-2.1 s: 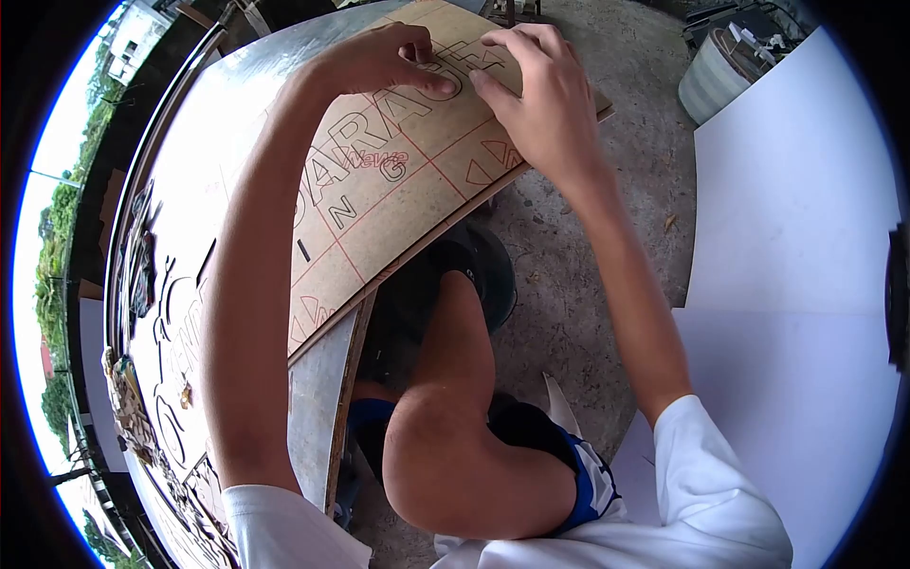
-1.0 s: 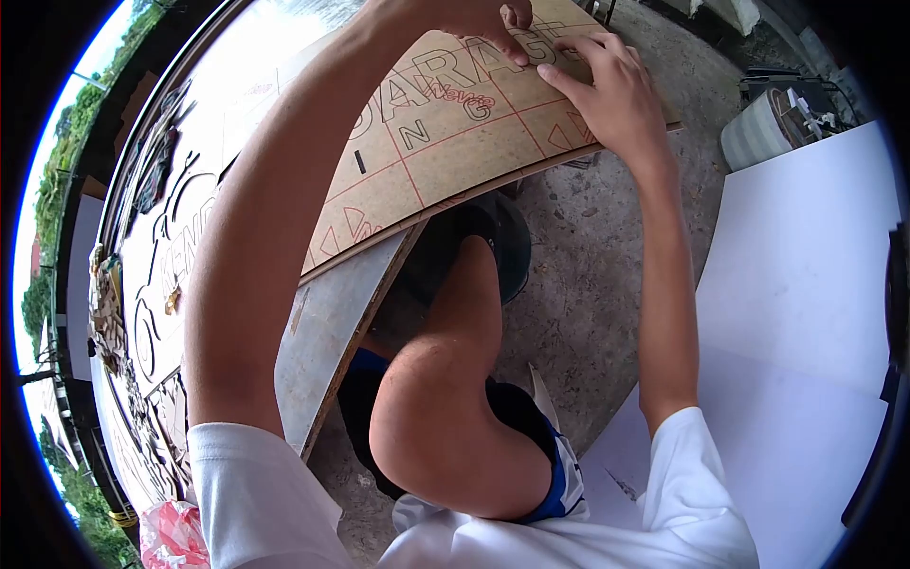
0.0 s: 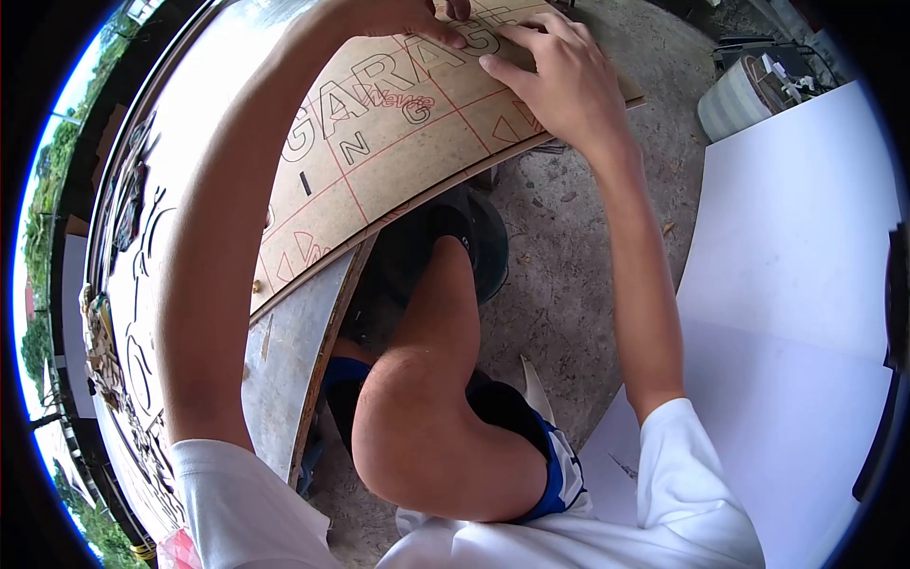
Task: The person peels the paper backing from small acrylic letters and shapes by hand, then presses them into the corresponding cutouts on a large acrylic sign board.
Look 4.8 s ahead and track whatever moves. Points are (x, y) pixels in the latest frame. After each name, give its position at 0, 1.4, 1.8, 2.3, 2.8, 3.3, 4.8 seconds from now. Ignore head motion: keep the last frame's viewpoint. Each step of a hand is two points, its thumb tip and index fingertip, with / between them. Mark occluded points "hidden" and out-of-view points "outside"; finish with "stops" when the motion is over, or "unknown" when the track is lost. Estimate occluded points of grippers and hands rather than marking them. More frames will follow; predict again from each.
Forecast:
paper-backed black acrylic letter G: (476, 38) (322, 240) (291, 404) (334, 437) (338, 430) (334, 418) (338, 417)
left hand: (460, 42)/(457, 12) (278, 304)/(279, 196) (243, 472)/(284, 348) (272, 453)/(323, 439) (270, 436)/(326, 446) (264, 433)/(322, 435) (270, 425)/(324, 434)
right hand: (488, 61)/(513, 28) (348, 340)/(346, 298) (306, 473)/(281, 461) (319, 482)/(309, 463) (326, 469)/(315, 454) (321, 462)/(314, 447) (327, 463)/(313, 456)

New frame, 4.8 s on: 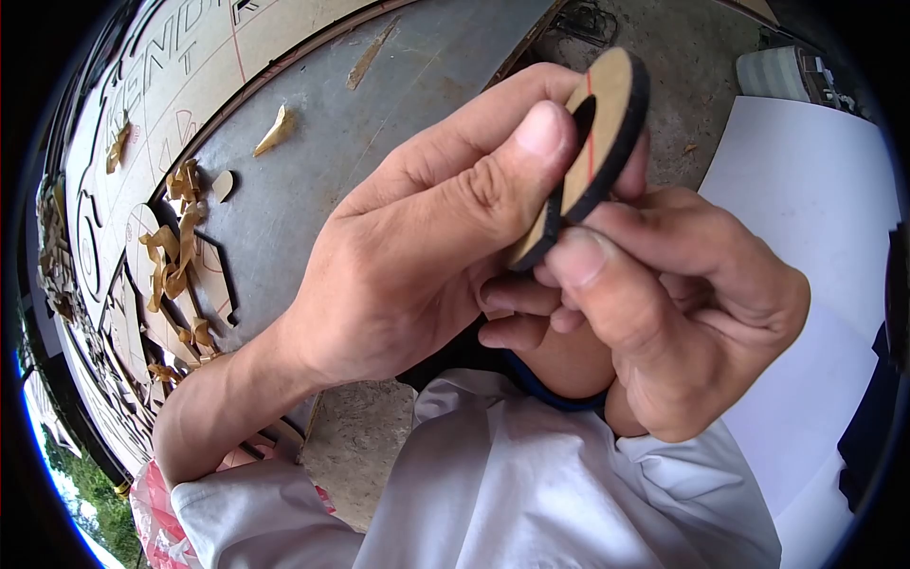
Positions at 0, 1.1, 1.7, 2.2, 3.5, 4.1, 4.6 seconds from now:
paper-backed black acrylic letter G: (590, 154) (588, 146) (594, 157) (576, 143) (601, 172) (582, 144) (656, 182)
left hand: (532, 84)/(596, 167) (526, 58)/(595, 171) (520, 69)/(590, 143) (508, 34)/(594, 158) (559, 124)/(616, 166) (472, 84)/(599, 117) (563, 138)/(575, 104)
right hand: (590, 240)/(598, 208) (568, 254)/(574, 232) (576, 233)/(579, 217) (558, 234)/(562, 217) (576, 245)/(589, 226) (591, 175)/(712, 67) (673, 198)/(663, 111)

